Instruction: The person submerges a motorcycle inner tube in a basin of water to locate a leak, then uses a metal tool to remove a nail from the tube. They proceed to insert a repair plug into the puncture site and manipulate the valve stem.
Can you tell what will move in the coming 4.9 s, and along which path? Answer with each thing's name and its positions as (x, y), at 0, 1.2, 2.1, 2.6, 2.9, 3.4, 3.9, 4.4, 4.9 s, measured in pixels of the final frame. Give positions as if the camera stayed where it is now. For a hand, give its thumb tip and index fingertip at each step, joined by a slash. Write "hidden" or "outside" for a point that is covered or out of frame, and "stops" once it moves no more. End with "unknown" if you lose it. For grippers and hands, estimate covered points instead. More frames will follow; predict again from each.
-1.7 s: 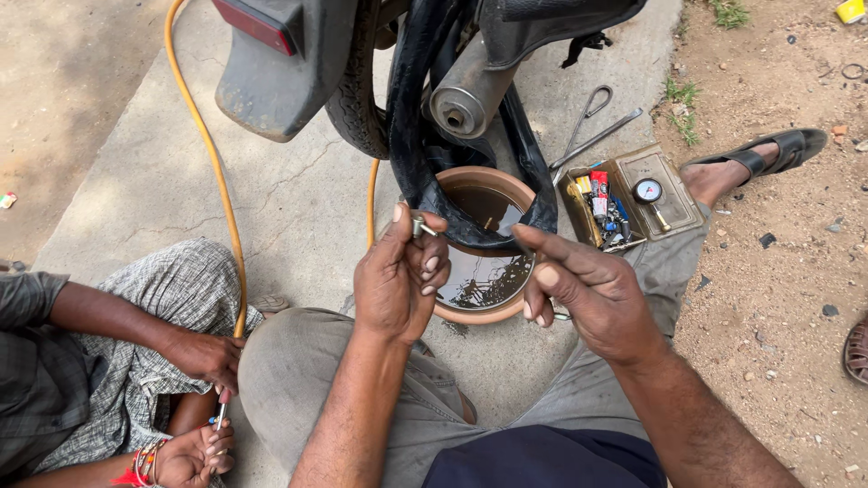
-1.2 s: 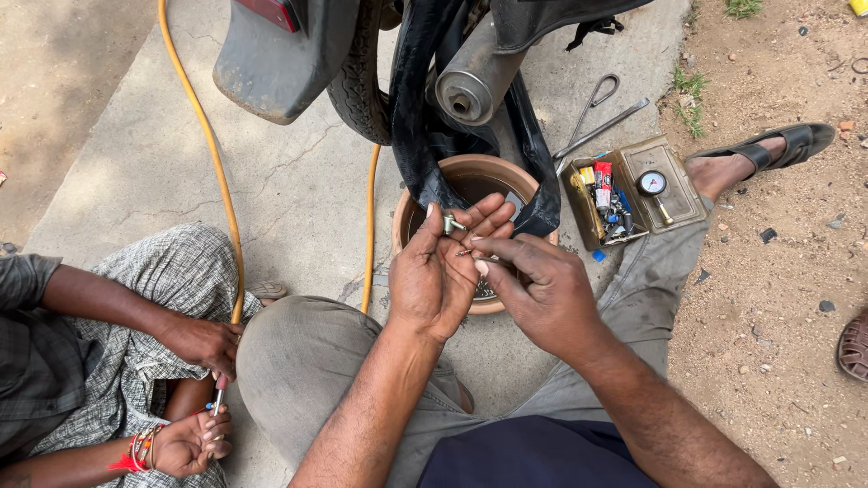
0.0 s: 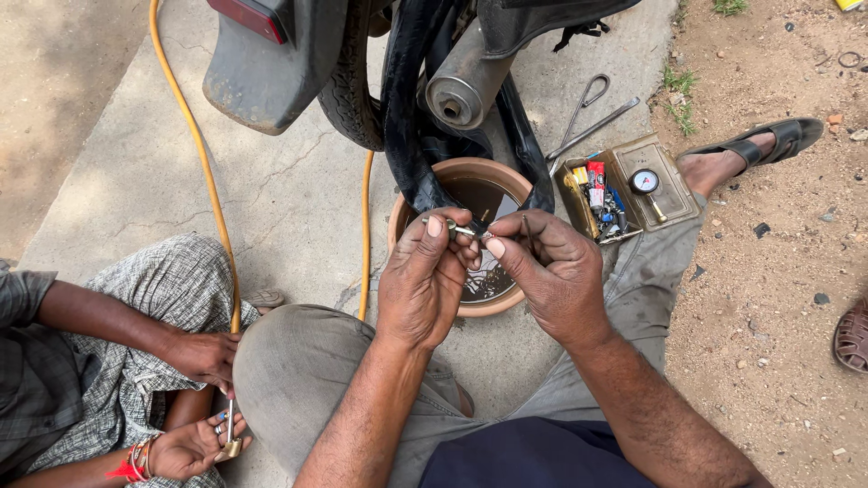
small metal valve key: (454, 228) (465, 235) (470, 244) (471, 240) (460, 224) (472, 230) (479, 247) stops
thin metal pick: hidden hidden hidden hidden hidden (524, 220) (508, 235) (502, 245) (497, 250)
tiny valve core: (481, 236) (494, 237) (500, 246) (502, 239) (483, 248) hidden hidden hidden hidden
left hand: (429, 221)/(462, 219) (457, 238)/(477, 224) (469, 250)/(487, 233) (464, 245)/(480, 222) (436, 220)/(460, 219) (457, 231)/(469, 218) (463, 242)/(485, 225) stops
right hand: (496, 246)/(496, 227) (508, 245)/(505, 233) (508, 254)/(506, 243) (516, 246)/(510, 229) (493, 259)/(491, 241) (531, 242)/(516, 226) (523, 265)/(515, 237) (518, 276)/(511, 246) (516, 279)/(507, 250)

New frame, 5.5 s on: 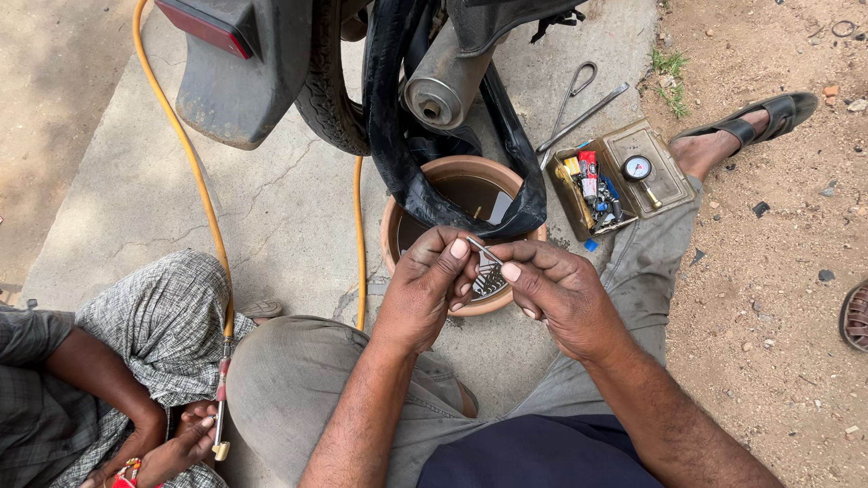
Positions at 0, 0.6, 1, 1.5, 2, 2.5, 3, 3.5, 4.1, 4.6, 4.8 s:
small metal valve key: (469, 244) (468, 259) (477, 262) (496, 255) (500, 253) (452, 122) (449, 111) (447, 109) (446, 109) stops
thin metal pick: (486, 252) (486, 267) (495, 269) (518, 260) (516, 251) (495, 155) (475, 119) (467, 110) (455, 104) stops
left hand: (459, 242)/(476, 245) (467, 261)/(477, 268) (477, 265)/(491, 256) (499, 261)/(504, 247) (513, 262)/(502, 240) (458, 126)/(453, 121) (451, 114)/(443, 112) (447, 114)/(440, 110) stops
right hand: (511, 270)/(493, 258) (511, 285)/(496, 267) (524, 282)/(505, 276) (539, 282)/(524, 263) (539, 271)/(523, 254) (509, 172)/(502, 167) (487, 133)/(486, 126) (477, 117)/(475, 108) (479, 117)/(469, 108) (476, 113)/(464, 101) (471, 109)/(460, 99)

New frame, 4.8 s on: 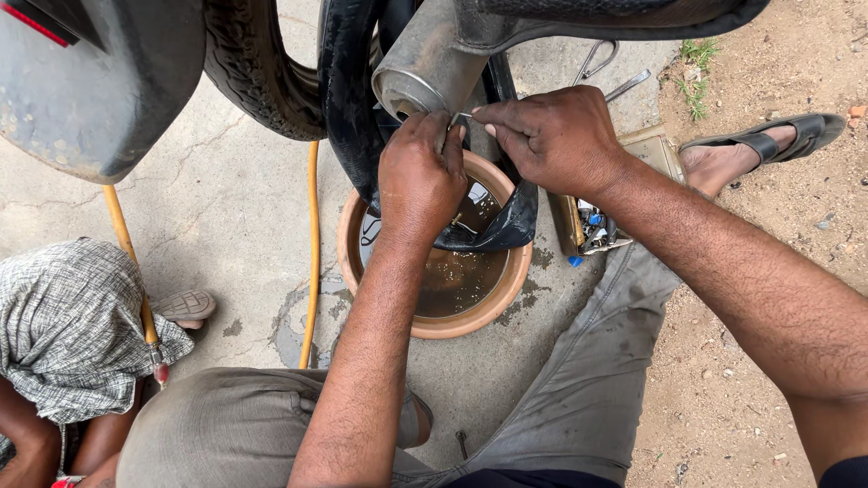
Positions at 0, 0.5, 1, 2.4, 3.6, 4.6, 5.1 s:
small metal valve key: (453, 119) (455, 117) (461, 120) (515, 318) (553, 343) (551, 349) (553, 356)
thin metal pick: (468, 115) (469, 113) (483, 116) hidden (665, 279) (624, 280) (636, 292)
tiny valve core: hidden hidden hidden (506, 335) (576, 308) (569, 312) (569, 321)
left hand: (458, 128)/(449, 117) (459, 129)/(449, 115) (464, 132)/(451, 115) (490, 323)/(535, 312) (562, 373)/(565, 324) (557, 379)/(559, 332) (561, 385)/(562, 341)
right hand: (494, 130)/(481, 115) (494, 125)/(483, 110) (500, 132)/(492, 110) (519, 339)/(527, 319) (609, 315)/(602, 287) (592, 318)/(574, 295) (587, 331)/(575, 308)

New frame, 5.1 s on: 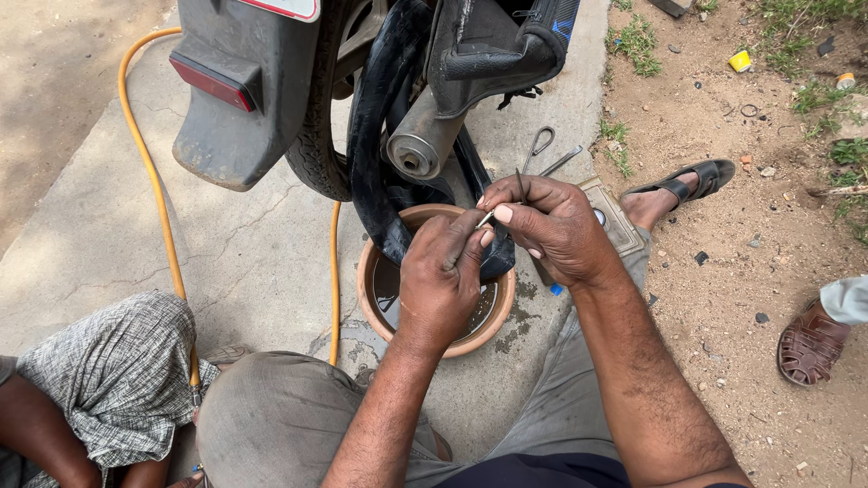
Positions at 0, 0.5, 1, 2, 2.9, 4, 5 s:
small metal valve key: (483, 221) (480, 222) (467, 230) (469, 238) (423, 224) (431, 181) (429, 174)
thin metal pick: (519, 183) (526, 189) (530, 189) (524, 201) (450, 225) (464, 168) (444, 172)
tiny valve core: (492, 211) (491, 212) (492, 211) (487, 224) (435, 250) hidden hidden
left hand: (491, 236)/(487, 213) (490, 237)/(482, 209) (487, 237)/(473, 216) (481, 235)/(474, 232) (426, 224)/(427, 223) (434, 185)/(426, 179) (430, 179)/(422, 175)
right hand: (502, 212)/(495, 206) (501, 213)/(490, 203) (505, 216)/(496, 204) (500, 225)/(491, 218) (446, 254)/(446, 242) (463, 185)/(461, 182) (459, 183)/(455, 174)

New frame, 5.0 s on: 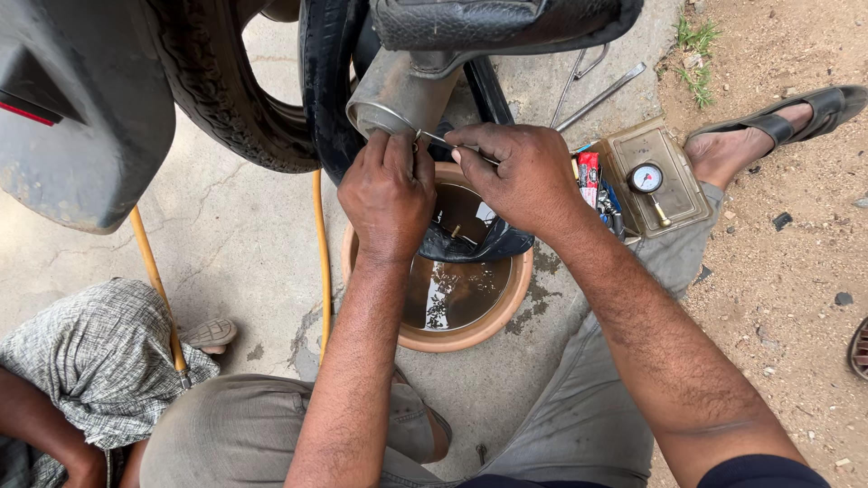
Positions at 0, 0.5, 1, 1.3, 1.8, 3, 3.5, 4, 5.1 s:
thin metal pick: (438, 138) (398, 140) (355, 158) (341, 156) (350, 152) (352, 156) (364, 152) (362, 155) (332, 169)
left hand: (419, 144)/(407, 140) (423, 144)/(408, 135) (418, 141)/(407, 134) (418, 145)/(407, 134) (420, 143)/(409, 142) (414, 140)/(403, 121) stops
right hand: (458, 156)/(454, 140) (456, 155)/(451, 134) (454, 150)/(448, 133) (456, 144)/(449, 129) (459, 138)/(450, 129) (445, 124)/(441, 116) (443, 119)/(440, 115) (445, 120)/(445, 116) (436, 126)/(432, 113)

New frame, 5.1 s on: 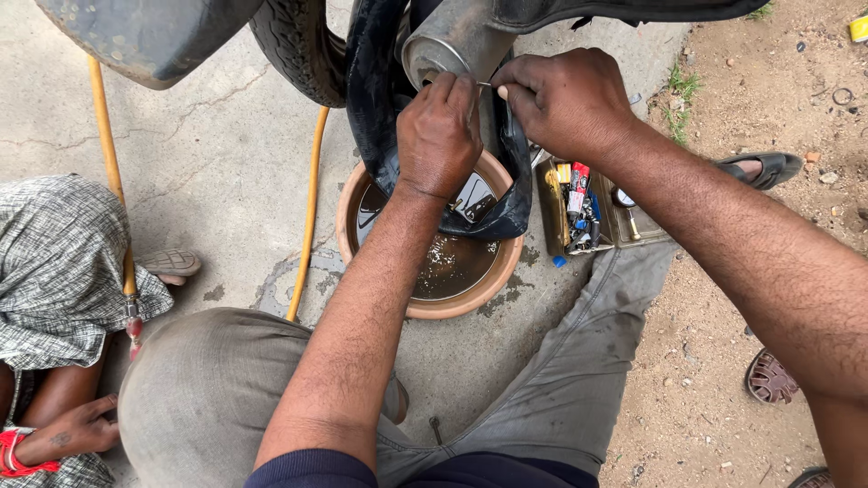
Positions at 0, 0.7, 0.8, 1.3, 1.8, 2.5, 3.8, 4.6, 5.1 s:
small metal valve key: hidden (448, 176) (428, 190) (407, 245) hidden hidden (419, 246) (432, 271) (433, 275)
thin metal pick: (486, 84) (642, 380) (617, 480) outside (562, 279) (514, 207) hidden hidden hidden
left hand: (467, 100)/(468, 79) (456, 184)/(446, 176) (436, 187)/(446, 193) (394, 214)/(422, 222) (361, 197)/(383, 204) (393, 197)/(404, 199) (433, 252)/(426, 233) (444, 276)/(442, 259) (446, 278)/(443, 265)
right hand: (505, 94)/(503, 81) (560, 211)/(544, 187) (540, 244)/(528, 230) (522, 260)/(514, 238) (576, 233)/(572, 223) (446, 260)/(454, 254) (453, 261)/(453, 255) (489, 237)/(480, 227) (481, 236)/(476, 228)

